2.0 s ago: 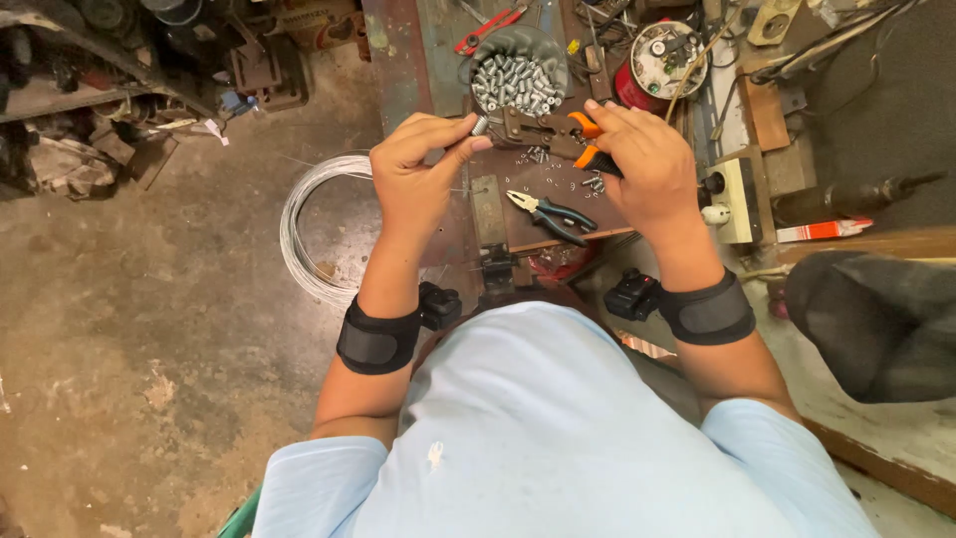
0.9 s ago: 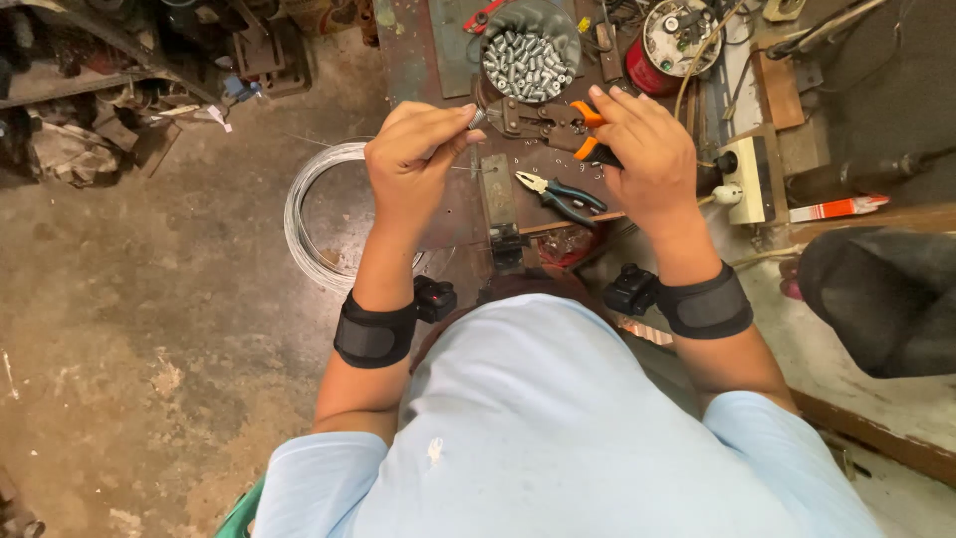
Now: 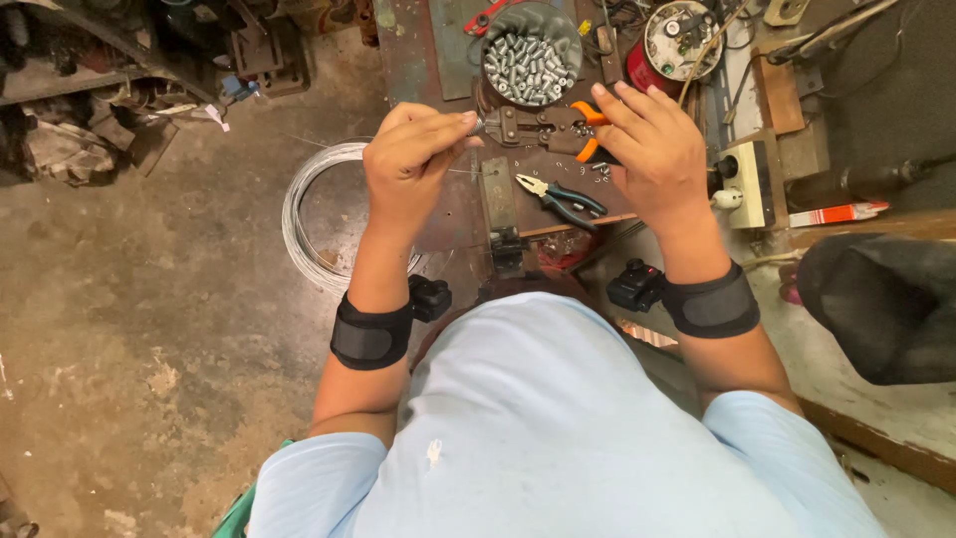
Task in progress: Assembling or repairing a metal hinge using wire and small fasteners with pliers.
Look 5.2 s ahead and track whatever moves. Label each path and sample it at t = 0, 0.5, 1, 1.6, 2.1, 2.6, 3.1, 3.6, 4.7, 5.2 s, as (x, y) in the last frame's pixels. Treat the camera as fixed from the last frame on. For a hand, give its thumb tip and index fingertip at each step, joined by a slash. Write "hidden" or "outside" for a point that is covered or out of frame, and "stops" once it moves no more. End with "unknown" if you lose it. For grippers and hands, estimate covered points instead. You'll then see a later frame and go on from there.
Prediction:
orange-handled cutting pliers: (556, 129) (554, 129) (558, 138) (573, 138) (570, 169) (570, 161) (592, 165) stops
small wound wire spring: (478, 126) (482, 128) (493, 132) (500, 130) (497, 131) (496, 125) (522, 129) hidden hidden hidden
strand of silver wire: (456, 170) (458, 168) (374, 155) (389, 147) (390, 147) (394, 134) (419, 139) (397, 159) (460, 207) (479, 245)
left hand: (471, 139)/(473, 115) (474, 142)/(476, 118) (486, 146)/(490, 121) (495, 142)/(499, 119) (494, 138)/(492, 119) (497, 135)/(491, 118) (518, 141)/(513, 123) (487, 153)/(470, 154) (463, 215)/(460, 221) (480, 253)/(477, 264)
right hand: (612, 141)/(606, 130) (611, 139)/(607, 127) (594, 159)/(595, 110) (587, 153)/(604, 134) (590, 184)/(597, 160) (580, 178)/(591, 146) (534, 129)/(527, 122) (539, 79)/(550, 57) (540, 233)/(538, 219) (541, 235)/(546, 236)

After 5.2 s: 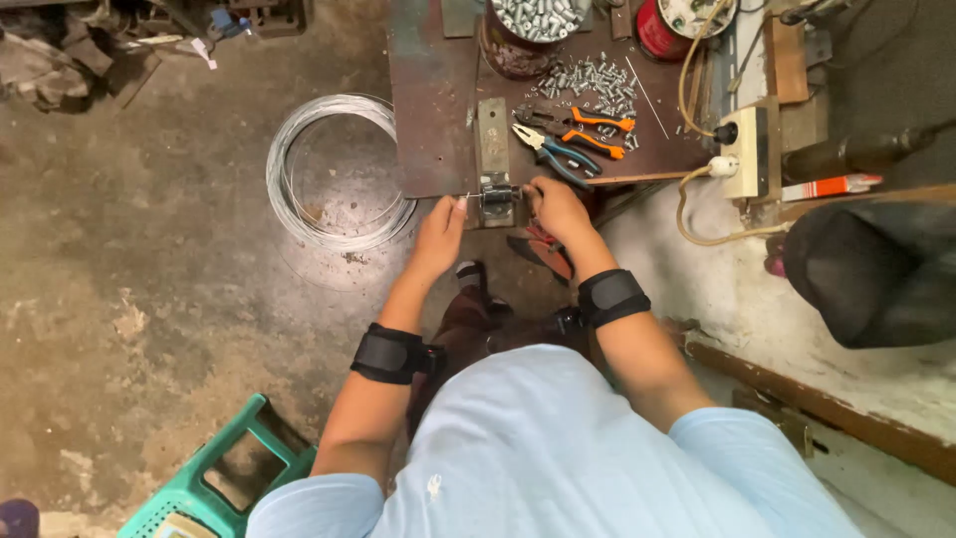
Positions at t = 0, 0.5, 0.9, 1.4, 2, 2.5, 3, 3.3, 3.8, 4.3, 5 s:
strand of silver wire: (462, 197) (475, 199) (476, 192) (475, 197) (475, 196) (474, 197) (475, 207) stops
metal winding crank: (526, 191) (522, 167) (523, 165) (517, 167) (518, 163) (515, 181) (520, 214) (520, 224) (521, 235) (521, 242) (528, 223)
left hand: (461, 205)/(459, 218) (475, 201)/(479, 217) (474, 197)/(486, 210) (475, 202)/(487, 212) (475, 201)/(484, 215) (472, 202)/(485, 212) (472, 213)/(480, 221) stops
right hand: (526, 191)/(530, 193) (523, 137)/(523, 139) (526, 138)/(524, 139) (521, 142)/(522, 144) (523, 133)/(522, 133) (520, 153)/(522, 152) (528, 214)/(527, 201) (527, 227)/(522, 211) (523, 239)/(529, 232) (524, 243)/(528, 236) (536, 220)/(537, 217)

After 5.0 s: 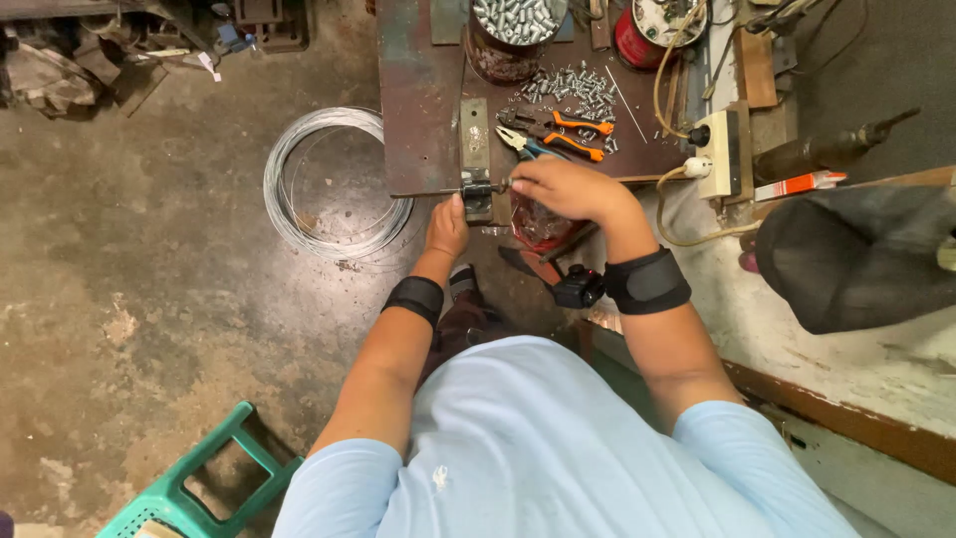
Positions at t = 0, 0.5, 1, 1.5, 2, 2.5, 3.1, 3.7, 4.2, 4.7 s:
metal winding crank: (505, 185) (503, 183) (504, 152) (506, 185) (505, 211) (504, 201) (503, 177) (500, 168) (499, 150) (498, 145)
left hand: (457, 196)/(461, 210) (456, 196)/(460, 200) (460, 197)/(464, 207) (461, 196)/(460, 210) (460, 193)/(460, 207) (460, 194)/(460, 208) (461, 197)/(464, 203) (459, 190)/(461, 202) (459, 186)/(462, 198) (456, 183)/(471, 184)
right hand: (516, 193)/(517, 193) (517, 197)/(505, 175) (516, 145)/(513, 136) (527, 200)/(522, 189) (522, 235)/(515, 221) (519, 207)/(518, 193) (522, 193)/(513, 174) (519, 181)/(508, 164) (517, 142)/(508, 131) (514, 136)/(501, 119)

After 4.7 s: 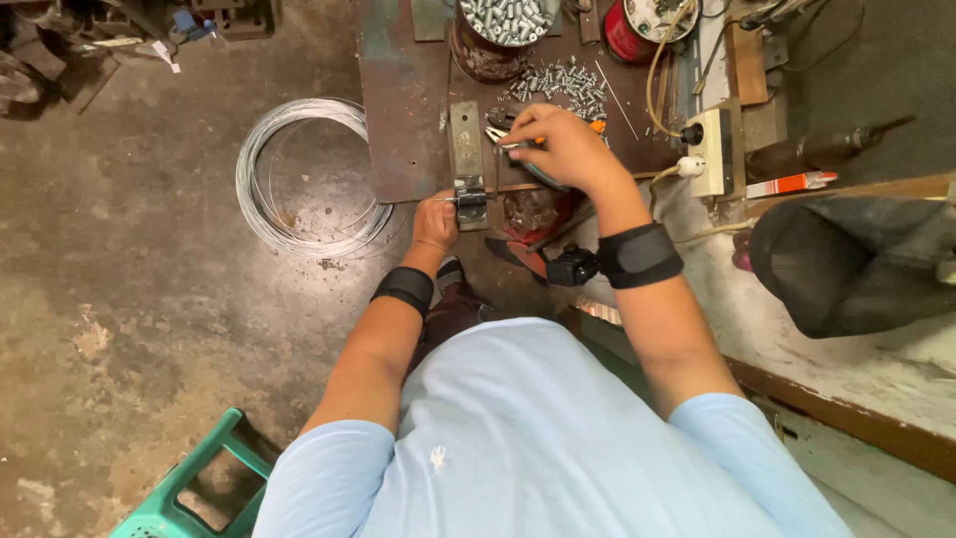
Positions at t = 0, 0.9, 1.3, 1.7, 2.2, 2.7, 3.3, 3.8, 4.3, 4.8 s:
strand of silver wire: (450, 200) (450, 205) (450, 207) (454, 209) (448, 207) (448, 212) (448, 214) stops
metal winding crank: (497, 167) (496, 219) (496, 181) (503, 184) (497, 198) (506, 250) (495, 208) (493, 189) (498, 188) (498, 195)
left hand: (452, 201)/(465, 197) (454, 206)/(464, 192) (451, 210)/(464, 191) (450, 214)/(459, 196) (444, 214)/(455, 212) (447, 217)/(456, 215) (447, 217)/(462, 206) (446, 218)/(460, 209) (448, 220)/(457, 208) (449, 226)/(463, 206)
right hand: (514, 158)/(501, 140) (520, 244)/(503, 231) (516, 175)/(508, 161) (519, 170)/(512, 156) (508, 200)/(500, 186) (519, 276)/(518, 264) (508, 221)/(501, 204) (504, 184)/(498, 170) (520, 177)/(504, 162) (507, 184)/(504, 173)

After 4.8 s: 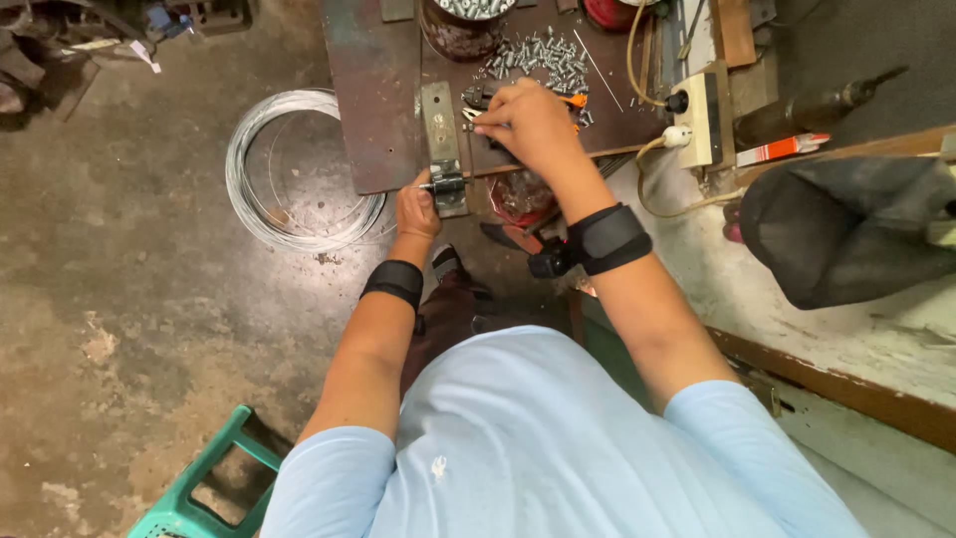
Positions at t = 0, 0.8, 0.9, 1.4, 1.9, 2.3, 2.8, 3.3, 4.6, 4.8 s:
metal winding crank: (471, 151) (475, 192) (478, 207) (475, 174) (466, 143) (481, 180) (479, 202) (483, 195) stops
left hand: (426, 189)/(442, 172) (427, 185)/(441, 167) (428, 184)/(437, 166) (428, 187)/(434, 172) (426, 184)/(435, 175) (429, 184)/(435, 176) (431, 185)/(437, 174) (427, 187)/(443, 171) (441, 189)/(445, 197) (439, 188)/(445, 199)
right hand: (478, 138)/(475, 127) (496, 195)/(494, 182) (501, 231)/(487, 216) (494, 183)/(493, 174) (482, 131)/(476, 120) (502, 188)/(492, 180) (507, 224)/(496, 213) (495, 205)/(497, 195) (495, 211)/(503, 206) (498, 221)/(503, 218)

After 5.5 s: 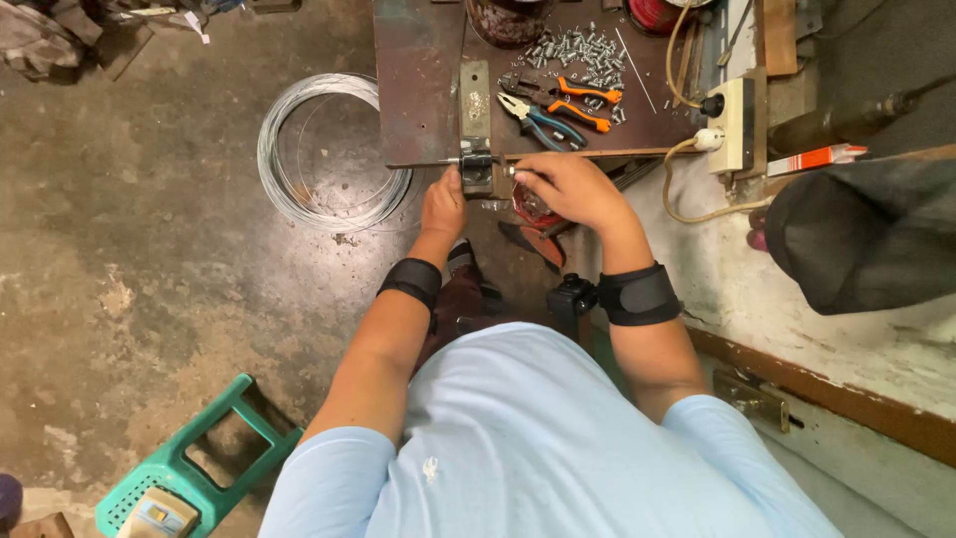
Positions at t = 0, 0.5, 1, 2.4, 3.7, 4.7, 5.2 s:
orange-handled cutting pliers: (563, 100) (563, 100) (563, 100) (563, 100) (563, 100) (557, 79) (552, 75)
strand of silver wire: (453, 161) (451, 161) (452, 163) (452, 166) (451, 162) (394, 151) (426, 96)
metal winding crank: (506, 167) (500, 127) (498, 145) (503, 171) (497, 190) (508, 152) (508, 152)
left hand: (454, 171)/(457, 166) (453, 166)/(460, 170) (454, 168)/(459, 180) (452, 169)/(450, 154) (448, 164)/(453, 166) (399, 161)/(389, 147) (431, 110)/(428, 81)
right hand: (519, 183)/(515, 174) (511, 106)/(515, 97) (505, 133)/(509, 128) (521, 188)/(512, 174) (511, 218)/(508, 206) (560, 119)/(563, 101) (574, 101)/(571, 70)

